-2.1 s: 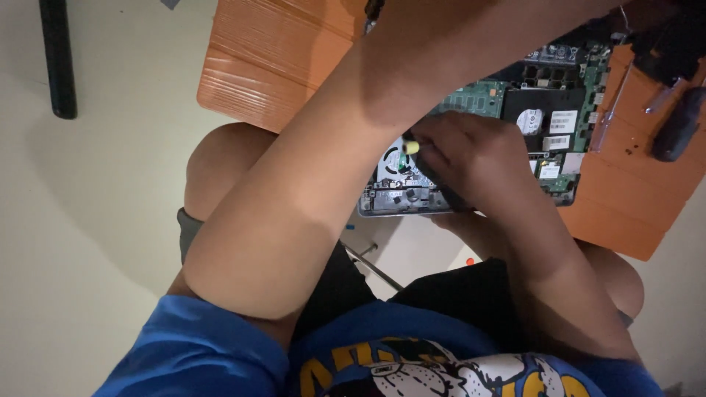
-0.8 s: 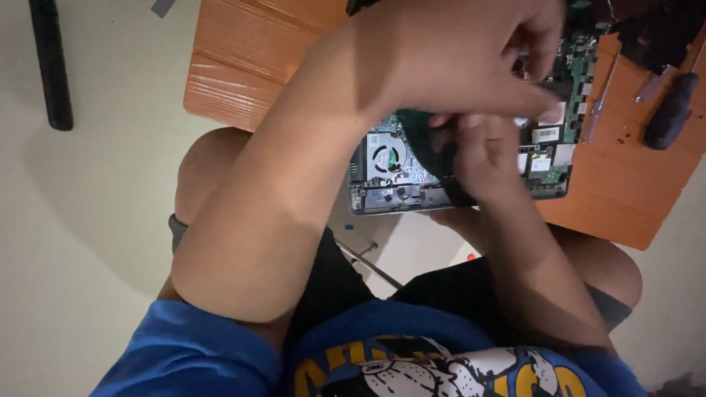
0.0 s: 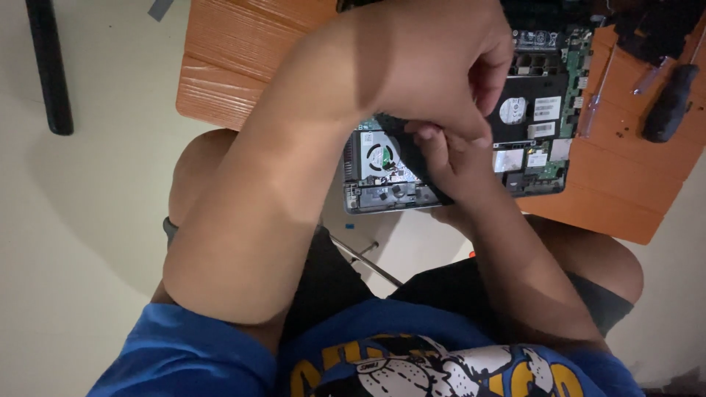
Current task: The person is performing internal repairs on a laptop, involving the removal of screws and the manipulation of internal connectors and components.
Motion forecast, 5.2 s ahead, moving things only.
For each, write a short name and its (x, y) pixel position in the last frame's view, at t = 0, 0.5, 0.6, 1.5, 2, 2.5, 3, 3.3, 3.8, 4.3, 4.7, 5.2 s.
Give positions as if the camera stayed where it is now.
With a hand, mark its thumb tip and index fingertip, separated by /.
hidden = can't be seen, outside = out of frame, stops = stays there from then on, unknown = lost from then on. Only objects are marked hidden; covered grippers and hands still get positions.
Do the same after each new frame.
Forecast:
black screwdriver with yellow cap: hidden hidden hidden (460, 143) (463, 128) (466, 112) (470, 95) (468, 97) (627, 96) (671, 132) (660, 123) (645, 117)
left hand: (476, 132)/(470, 124) (460, 137)/(461, 140) (461, 139)/(460, 139) (466, 132)/(459, 131) (466, 131)/(462, 133) (472, 131)/(468, 130) (471, 98)/(482, 106) (473, 102)/(484, 107) (518, 123)/(541, 63) (507, 148)/(514, 108) (517, 142)/(522, 102) (515, 130)/(522, 104)
right hand: (432, 124)/(414, 128) (413, 134)/(437, 139) (420, 134)/(432, 135) (428, 129)/(431, 126) (418, 133)/(436, 104) (415, 128)/(427, 131) (419, 122)/(414, 114) (416, 122)/(427, 121) (601, 115)/(565, 120) (649, 140)/(634, 152) (642, 129)/(638, 134) (632, 129)/(636, 136)

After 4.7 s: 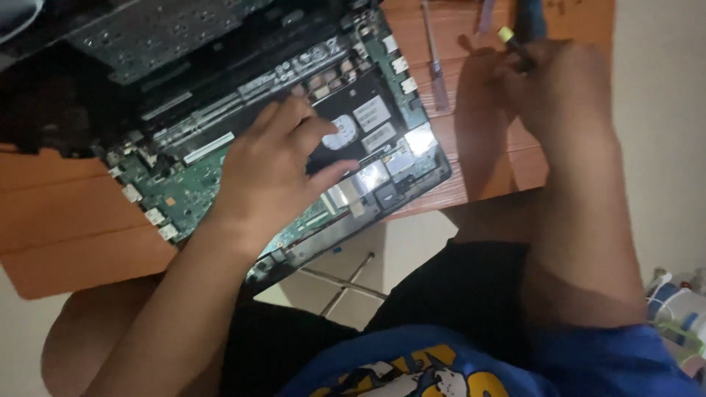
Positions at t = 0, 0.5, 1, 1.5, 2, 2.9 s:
black screwdriver with yellow cap: (521, 52) (511, 46) (506, 52) (518, 71) (572, 40) hidden
black hard drive cover flap with white labels: (351, 128) (344, 130) (343, 131) (337, 128) (334, 126) (349, 131)
left hand: (351, 167)/(328, 130) (338, 160)/(323, 136) (339, 176)/(324, 137) (328, 170)/(323, 144) (317, 174)/(311, 147) (347, 183)/(332, 157)
right hand: (503, 68)/(508, 72) (505, 66)/(514, 69) (480, 70)/(491, 76) (465, 85)/(471, 87) (517, 53)/(512, 57) outside

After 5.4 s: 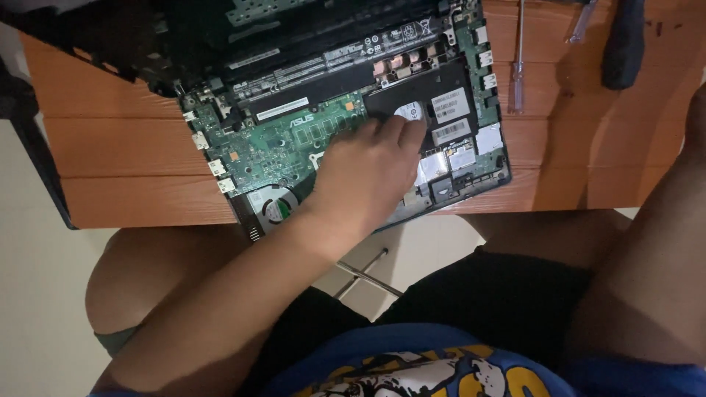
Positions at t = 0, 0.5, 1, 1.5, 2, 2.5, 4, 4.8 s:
black screwdriver with yellow cap: hidden hidden hidden (457, 158) (428, 170) (429, 170) (494, 116) (488, 114)
black hard drive cover flap with white labels: (425, 109) (412, 91) (404, 70) (395, 78) (395, 92) hidden (397, 77) (400, 79)
left hand: (405, 150)/(411, 134) (414, 123)/(392, 129) (395, 91)/(391, 30) (382, 84)/(377, 35) (380, 82)/(365, 49) (379, 100)/(410, 90) (430, 116)/(427, 126) (434, 119)/(426, 134)

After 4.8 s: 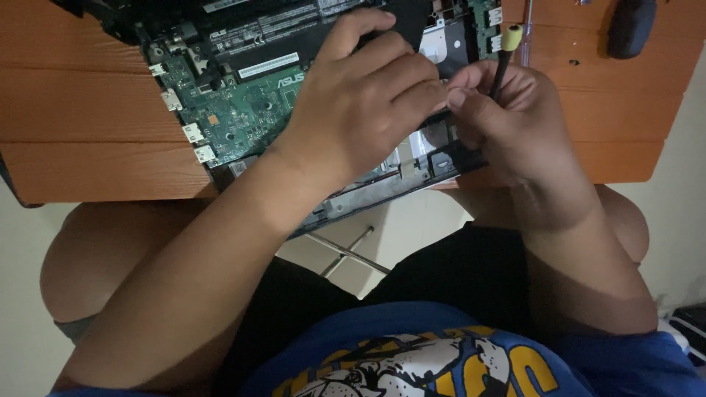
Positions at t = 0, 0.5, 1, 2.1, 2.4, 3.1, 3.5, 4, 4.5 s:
black screwdriver with yellow cap: (501, 69) (440, 130) (410, 141) (428, 124) (428, 123) (488, 109) (487, 76) (461, 91) (458, 104)
black hard drive cover flap with white labels: (408, 22) (402, 15) (404, 18) (405, 16) (405, 17) (403, 16) (399, 10) stops
left hand: (444, 71)/(436, 90) (410, 67)/(407, 71) (400, 63)/(401, 70) (402, 65)/(403, 65) (397, 65)/(402, 65) (403, 66)/(405, 67) (410, 72)/(414, 60) (406, 67)/(410, 60) (403, 70)/(410, 59)
right hand: (452, 95)/(452, 96) (410, 134)/(417, 132) (414, 143)/(410, 133) (422, 126)/(412, 121) (423, 126)/(417, 122) (466, 109)/(448, 121) (465, 87)/(453, 91) (439, 106)/(435, 103) (432, 119)/(429, 110)

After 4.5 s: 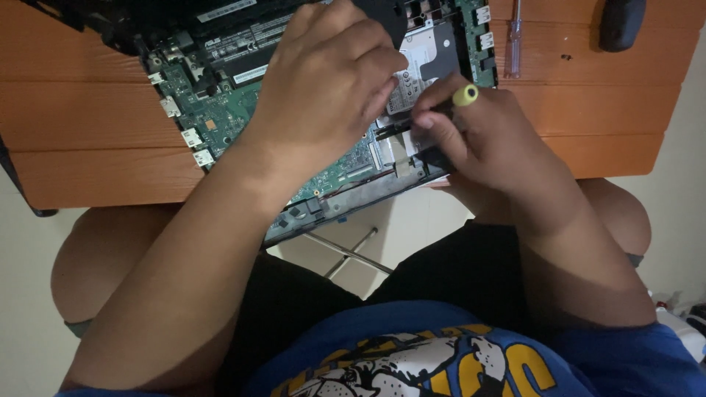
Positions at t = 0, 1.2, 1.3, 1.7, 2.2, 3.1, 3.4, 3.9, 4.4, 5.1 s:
black screwdriver with yellow cap: (448, 106) (443, 123) (444, 122) (460, 89) (415, 119) (472, 101) (473, 105) (478, 107) (417, 128) (416, 143)
black hard drive cover flap with white labels: (385, 19) (399, 15) (398, 15) (386, 16) (383, 16) (376, 18) (376, 18) (373, 15) stops
left hand: (393, 75)/(399, 64) (458, 139)/(454, 117) (458, 139)/(456, 113) (400, 95)/(410, 76) (395, 93)/(403, 82) (420, 103)/(418, 90) (419, 96)/(415, 95) (423, 95)/(421, 88) (398, 78)/(405, 71) (402, 79)/(404, 71)
right hand: (423, 122)/(420, 113) (420, 131)/(423, 111) (422, 130)/(426, 116) (458, 94)/(439, 98) (406, 126)/(411, 122) (426, 91)/(427, 87) (427, 92)/(427, 86) (430, 92)/(436, 90) (409, 123)/(402, 118) (407, 163)/(398, 137)

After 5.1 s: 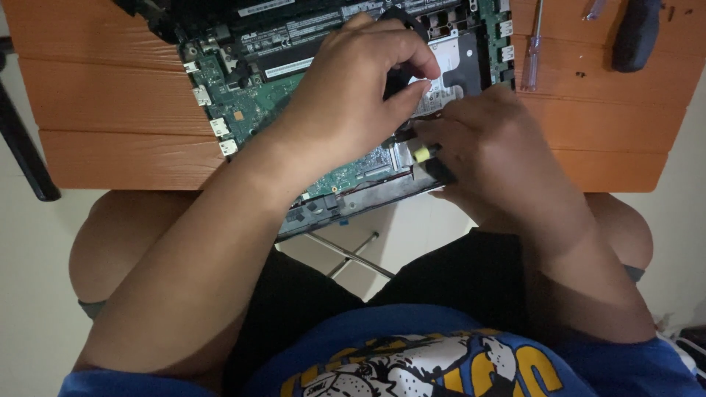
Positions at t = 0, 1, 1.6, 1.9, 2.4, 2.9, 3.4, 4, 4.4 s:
black screwdriver with yellow cap: (435, 148) (530, 98) (480, 94) (476, 98) (475, 109) (472, 114) (476, 128) stops
black hard drive cover flap with white labels: (403, 24) (403, 26) (406, 25) (405, 27) (406, 25) (406, 25) (413, 106) hidden hidden
left hand: (428, 86)/(432, 78) (424, 85)/(432, 77) (425, 87)/(432, 79) (424, 88)/(432, 79) (427, 87)/(433, 81) (428, 87)/(433, 80) (481, 140)/(478, 106) (484, 145)/(495, 124) (481, 145)/(496, 126)
right hand: (424, 167)/(419, 141) (507, 104)/(474, 105) (464, 106)/(459, 101) (459, 110)/(453, 105) (453, 123)/(450, 114) (450, 125)/(448, 117) (445, 140)/(448, 128) (440, 136)/(442, 118) (452, 131)/(451, 131)

